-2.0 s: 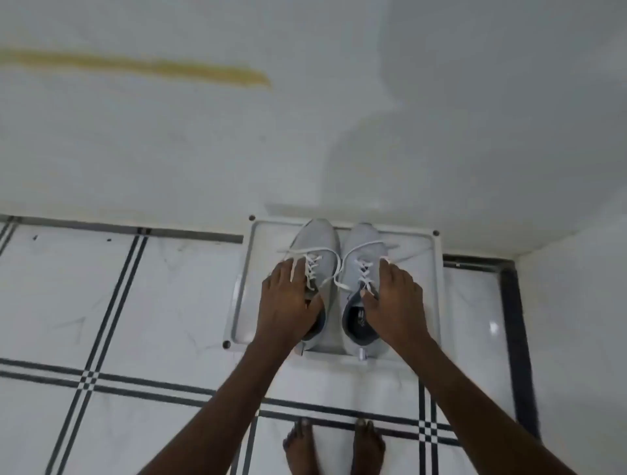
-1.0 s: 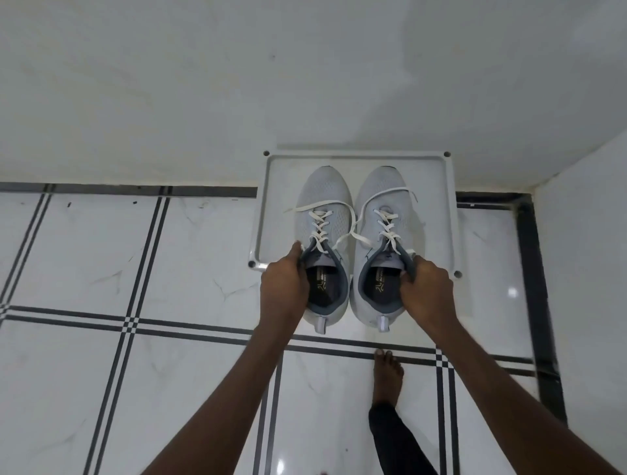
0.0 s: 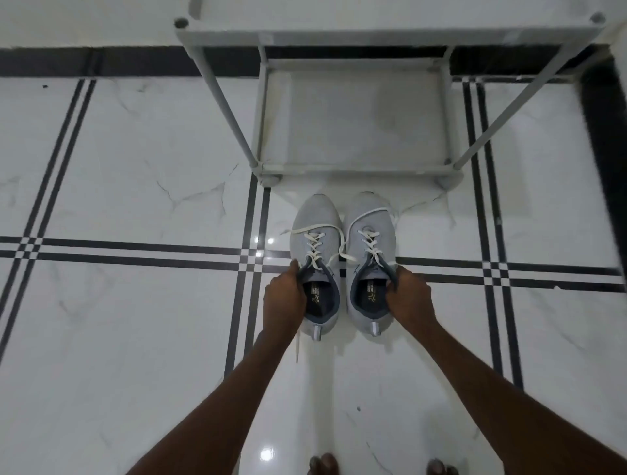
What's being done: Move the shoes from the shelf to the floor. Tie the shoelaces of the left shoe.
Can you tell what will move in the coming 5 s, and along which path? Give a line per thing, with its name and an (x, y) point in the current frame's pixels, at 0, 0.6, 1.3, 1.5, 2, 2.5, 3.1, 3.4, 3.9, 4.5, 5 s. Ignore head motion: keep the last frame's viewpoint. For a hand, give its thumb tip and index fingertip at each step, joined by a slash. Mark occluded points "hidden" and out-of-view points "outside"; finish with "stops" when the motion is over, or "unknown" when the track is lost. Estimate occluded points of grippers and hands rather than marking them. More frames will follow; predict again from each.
gray sneaker with white laces: (317, 264) (291, 253) (253, 279) (252, 283) (255, 282) (257, 285) (257, 284) (253, 292) (254, 291) (253, 290) (249, 281)
gray sneaker with white laces: (371, 262) (349, 254) stops
left hand: (296, 276)/(297, 266) (271, 262)/(274, 259) (240, 257)/(238, 273) (227, 245)/(227, 254) (251, 282)/(242, 284) (237, 292)/(235, 294) (226, 290)/(227, 288) (216, 263)/(227, 251) (242, 251)/(247, 248) (229, 260)/(237, 241) (205, 289)/(201, 281)
right hand: (395, 286)/(394, 284) (331, 247)/(328, 219) (274, 244)/(289, 251) (276, 254)/(297, 257) (255, 274)/(266, 273) (262, 276)/(276, 287) (278, 263)/(293, 271) (267, 244)/(270, 244) (253, 246)/(249, 250) (249, 263)/(236, 267) (287, 244)/(291, 247)

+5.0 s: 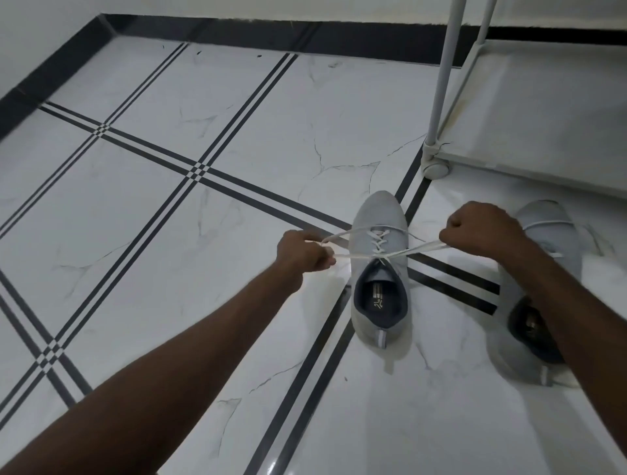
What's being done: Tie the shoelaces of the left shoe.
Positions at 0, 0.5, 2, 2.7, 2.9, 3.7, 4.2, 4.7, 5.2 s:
left hand: (329, 254)/(327, 244) (370, 256)/(360, 256) (375, 229)/(389, 223) (386, 235)/(393, 242) (380, 235)/(391, 239) (392, 242)/(396, 230) (351, 275)/(354, 270) (392, 268)/(370, 266) (352, 270)/(348, 291)
right hand: (448, 240)/(451, 247) (401, 249)/(402, 258) (412, 229)/(395, 228) (388, 239)/(388, 231) (395, 241)/(394, 235) (395, 246)/(389, 247) (436, 258)/(432, 258) (423, 249)/(429, 260) (427, 255)/(424, 269)

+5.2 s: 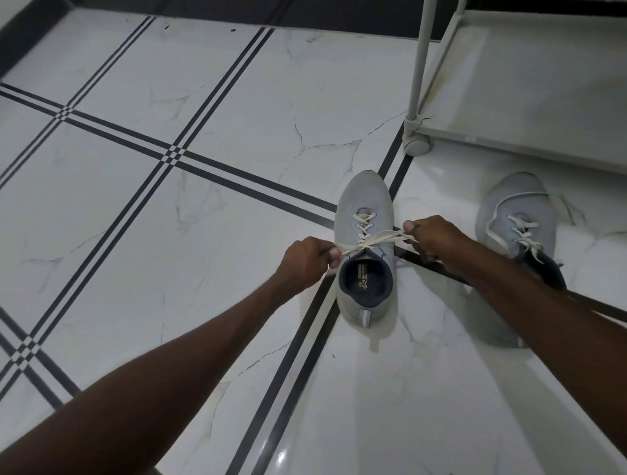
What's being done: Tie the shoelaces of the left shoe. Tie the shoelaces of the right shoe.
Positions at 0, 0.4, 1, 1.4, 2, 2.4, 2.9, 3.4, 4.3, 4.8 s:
gray sneaker with white laces: (365, 249) (359, 247) (363, 247) (378, 248) (393, 250) stops
gray sneaker with white laces: (517, 257) (517, 257) (517, 257) (517, 257) (522, 261) (530, 263) (526, 264) (516, 273) (531, 275) (531, 279)
left hand: (335, 247)/(332, 269) (326, 236)/(327, 256) (351, 257)/(338, 245) (348, 251)/(346, 251) (514, 252)/(525, 235) (491, 224)/(477, 221) (498, 246)/(482, 266) (456, 249)/(451, 254) (583, 236)/(579, 231) (533, 223)/(561, 214)
right hand: (409, 230)/(406, 244) (409, 223)/(411, 240) (367, 244)/(371, 229) (384, 241)/(393, 248) (549, 271)/(549, 256) (597, 261)/(608, 288) (575, 274)/(593, 300) (588, 281)/(616, 307) (619, 203)/(612, 191) (563, 261)/(570, 281)

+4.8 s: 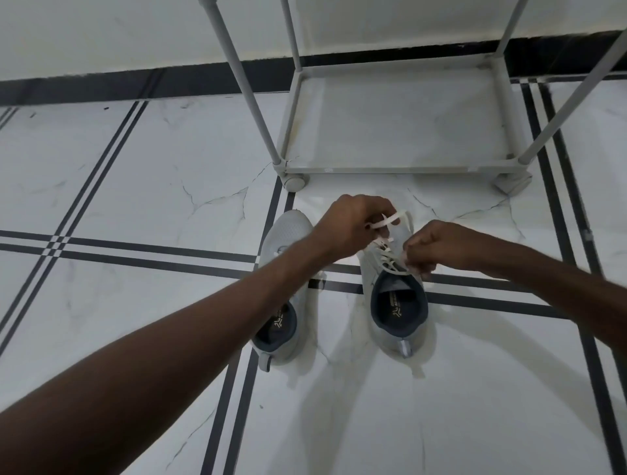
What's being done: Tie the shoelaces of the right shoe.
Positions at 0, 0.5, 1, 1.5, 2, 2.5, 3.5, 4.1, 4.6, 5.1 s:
left hand: (376, 232)/(393, 220) (392, 226)/(402, 212) (343, 243)/(330, 221) (373, 262)/(371, 259) (349, 275)/(349, 277) (378, 231)/(382, 238) (401, 248)/(406, 259) (403, 261)/(399, 262) (377, 248)/(372, 250) (368, 266)/(366, 262)
right hand: (405, 257)/(412, 273) (392, 238)/(384, 238) (432, 243)/(440, 253) (405, 255)/(412, 266) (433, 273)/(445, 289) (437, 246)/(434, 260) (405, 250)/(397, 241) (409, 252)/(408, 250) (414, 253)/(411, 253) (414, 265)/(417, 262)

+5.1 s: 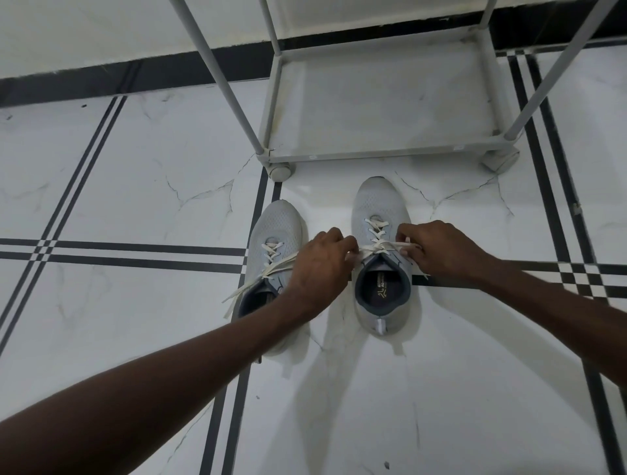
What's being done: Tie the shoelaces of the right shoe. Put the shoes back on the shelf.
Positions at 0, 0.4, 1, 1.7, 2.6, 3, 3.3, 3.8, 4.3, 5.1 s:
gray sneaker with white laces: (271, 276) (271, 276) (271, 276) (271, 276) (272, 276) (298, 271) (308, 260) outside hidden outside
gray sneaker with white laces: (381, 256) (382, 255) (382, 255) (382, 256) (383, 260) (370, 266) (369, 255) outside hidden outside
left hand: (355, 252)/(353, 248) (371, 253)/(362, 249) (333, 271)/(344, 280) (375, 262)/(363, 251) (284, 270)/(250, 225) (281, 303)/(273, 272) (294, 294)/(290, 273) outside unknown
right hand: (402, 248)/(404, 246) (402, 241)/(405, 244) (417, 246)/(414, 247) (393, 253)/(391, 244) (375, 284)/(412, 233) (383, 290)/(393, 262) (387, 280)/(393, 253) outside unknown

